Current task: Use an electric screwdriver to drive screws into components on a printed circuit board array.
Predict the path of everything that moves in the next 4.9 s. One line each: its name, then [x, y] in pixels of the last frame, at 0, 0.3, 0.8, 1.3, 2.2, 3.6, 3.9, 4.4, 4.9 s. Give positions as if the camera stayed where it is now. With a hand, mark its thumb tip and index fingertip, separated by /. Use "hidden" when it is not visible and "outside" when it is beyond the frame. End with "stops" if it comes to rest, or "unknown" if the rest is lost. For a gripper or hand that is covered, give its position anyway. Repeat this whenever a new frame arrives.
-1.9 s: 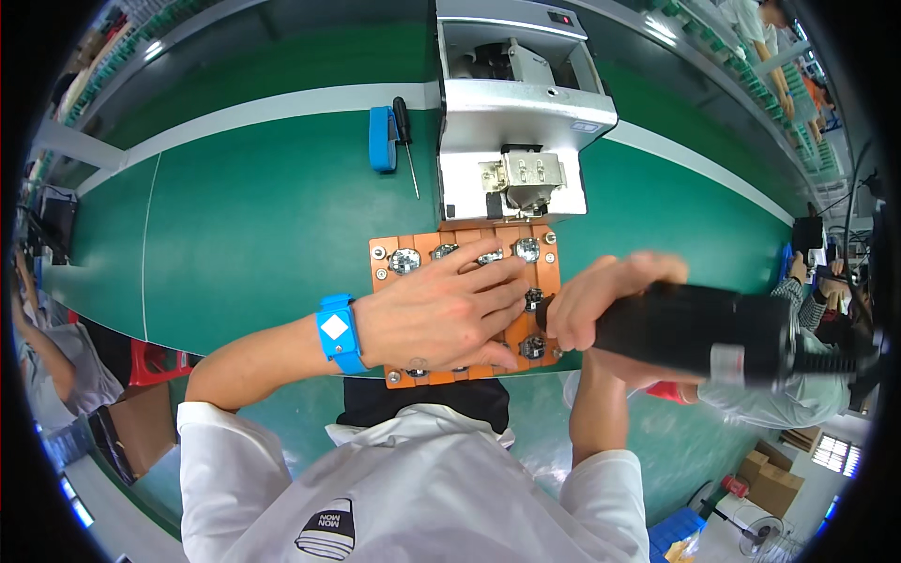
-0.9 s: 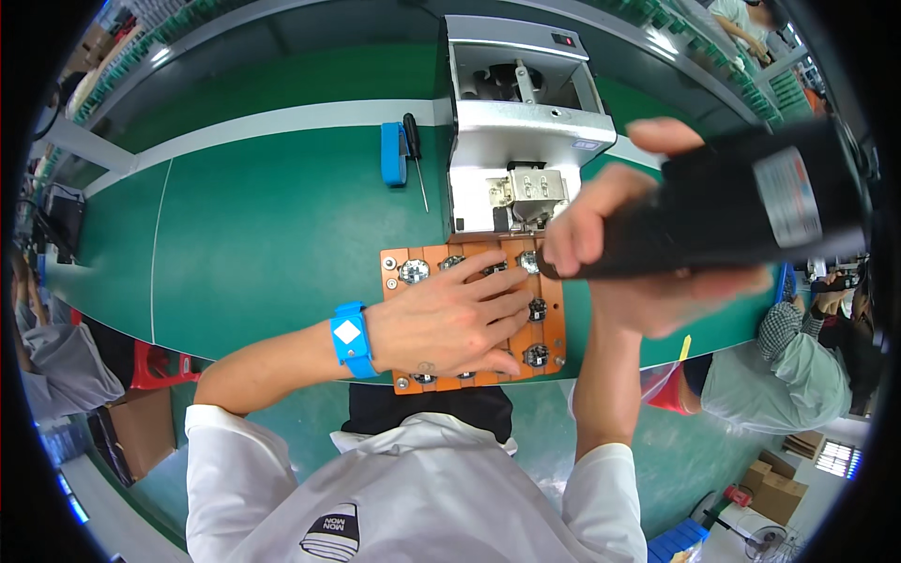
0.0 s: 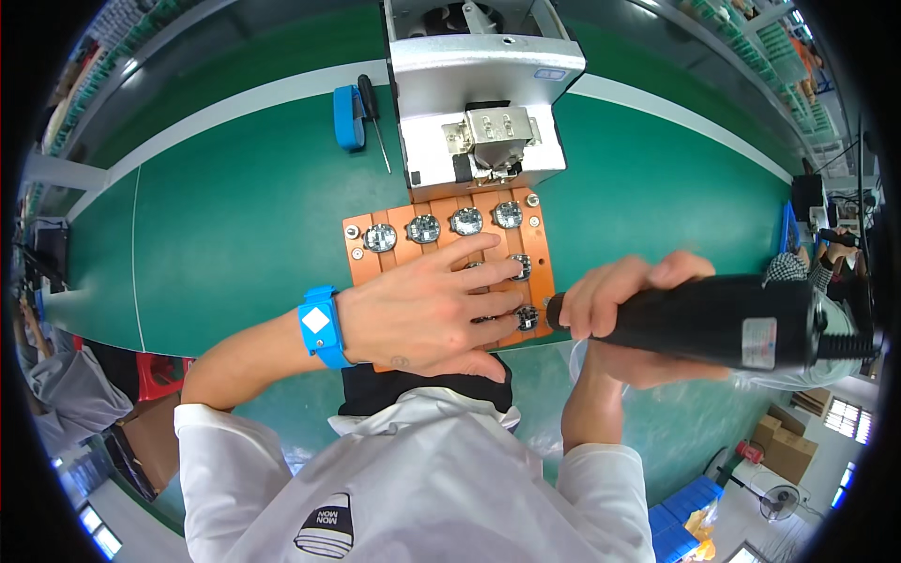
black electric screwdriver: [687, 321] [685, 334] [687, 107] [675, 81] [710, 142] [669, 378] [662, 386] [640, 421] [715, 164]
left hand: [492, 380]/[505, 325] [495, 383]/[506, 324] [497, 381]/[512, 319] [498, 381]/[512, 318] [495, 378]/[515, 320] [484, 382]/[502, 323] [483, 381]/[501, 322] [485, 381]/[502, 323] [473, 363]/[498, 300]
right hand: [736, 378]/[664, 250] [730, 389]/[655, 231] [825, 239]/outside [804, 191]/outside [811, 253]/[669, 1] [638, 444]/[661, 324] [653, 450]/[651, 325] [588, 439]/[590, 377] [861, 234]/[766, 6]

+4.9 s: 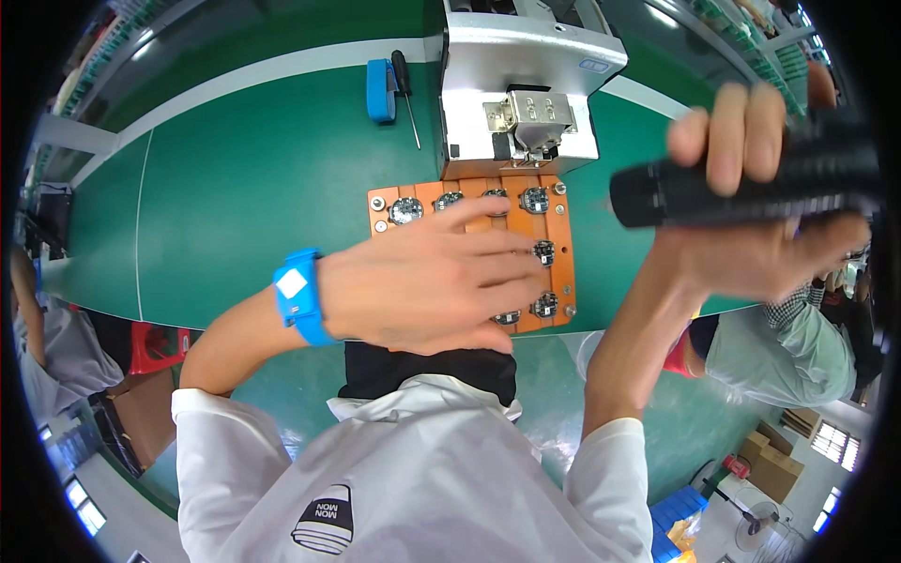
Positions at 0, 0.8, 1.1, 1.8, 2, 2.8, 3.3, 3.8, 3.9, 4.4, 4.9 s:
black electric screwdriver: [743, 180] [716, 107] [707, 71] [687, 328] [684, 325] [729, 211] [706, 98] [686, 350] [676, 346] [654, 393] [682, 354]
left hand: [495, 351]/[524, 290] [463, 347]/[488, 313] [461, 347]/[489, 320] [484, 356]/[495, 315] [480, 341]/[490, 315] [488, 340]/[498, 313] [487, 347]/[495, 322] [485, 345]/[490, 321] [485, 345]/[490, 321] [485, 341]/[488, 319] [470, 350]/[474, 304]
right hand: [862, 254]/[803, 51] [827, 232]/outside [816, 188]/outside [733, 428]/[690, 234] [727, 424]/[681, 239] [820, 316]/[760, 80] [819, 199]/outside [741, 427]/[700, 242] [731, 420]/[678, 244] [649, 422]/[604, 347] [700, 400]/[675, 257]

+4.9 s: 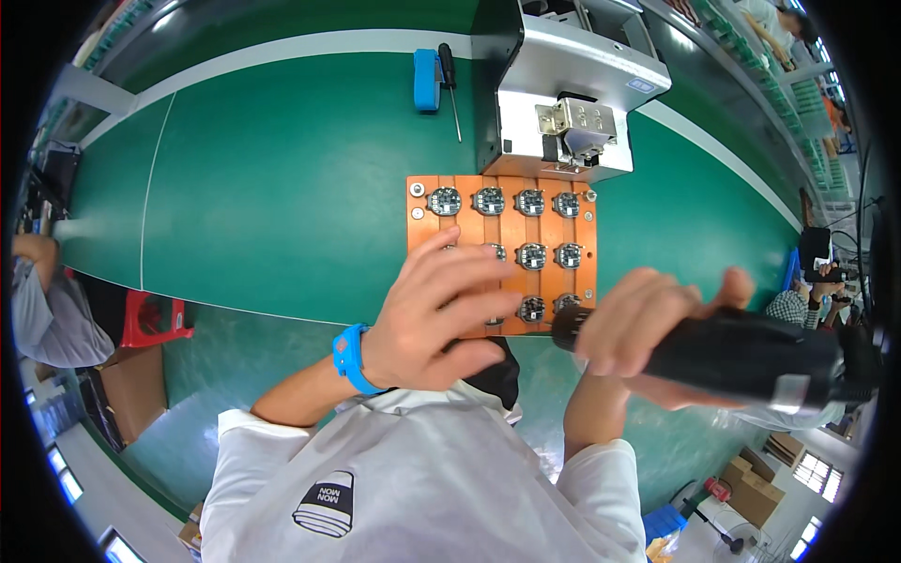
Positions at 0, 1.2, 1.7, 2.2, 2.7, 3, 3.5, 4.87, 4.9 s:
black electric screwdriver: [707, 353] [729, 257] [683, 325] [665, 364] [761, 166] [745, 136] [757, 160] [655, 368] [654, 367]
left hand: [496, 345]/[504, 300] [477, 347]/[479, 326] [486, 342]/[486, 318] [485, 334]/[487, 317] [484, 332]/[483, 324] [484, 341]/[481, 327] [477, 337]/[484, 325] [483, 340]/[474, 313] [483, 339]/[474, 312]
right hand: [718, 398]/[706, 264] [814, 352]/[748, 111] [729, 397]/[668, 228] [592, 343]/[592, 285] [838, 298]/[780, 57] [835, 227]/[705, 30] [826, 289]/[760, 56] [698, 458]/[662, 312] [697, 457]/[661, 311]

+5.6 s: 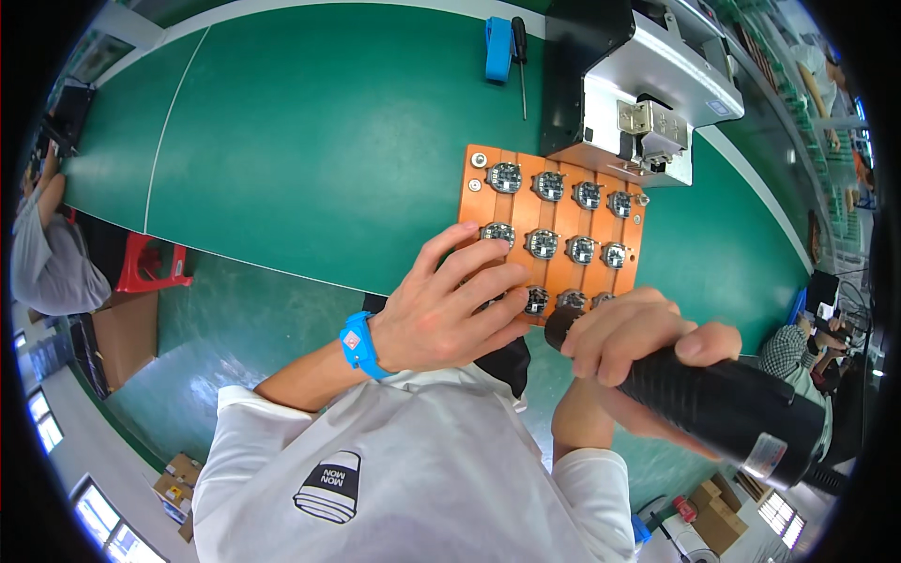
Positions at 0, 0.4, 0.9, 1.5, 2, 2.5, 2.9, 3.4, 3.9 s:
black electric screwdriver: [690, 391] [644, 433] [609, 402] [609, 400] [613, 420] [609, 421] [603, 397] [706, 350] [798, 197]
left hand: [516, 325]/[512, 297] [520, 322]/[515, 295] [448, 287]/[466, 269] [453, 285]/[468, 278] [456, 290]/[469, 280] [459, 298]/[480, 275] [445, 273]/[464, 264] [459, 302]/[479, 280] [476, 324]/[471, 312]
right hand: [696, 474]/[690, 347] [656, 432]/[573, 403] [562, 424]/[652, 418] [596, 447]/[709, 414] [648, 447]/[570, 435] [571, 443]/[568, 440] [641, 477]/[616, 419] [761, 414]/[763, 280] unknown

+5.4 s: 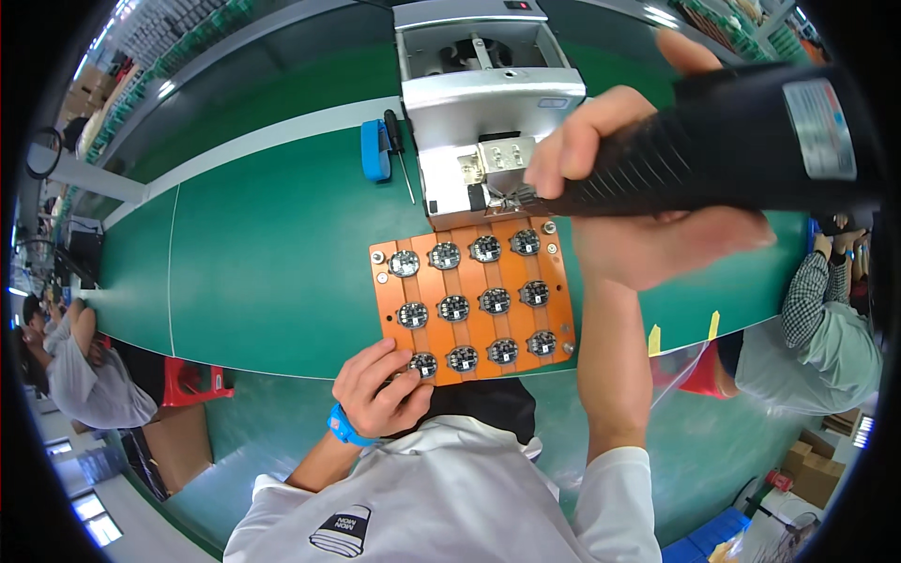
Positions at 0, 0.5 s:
black electric screwdriver: [690, 158] [684, 134]
right hand: [750, 224]/[635, 63] [789, 196]/[619, 78]

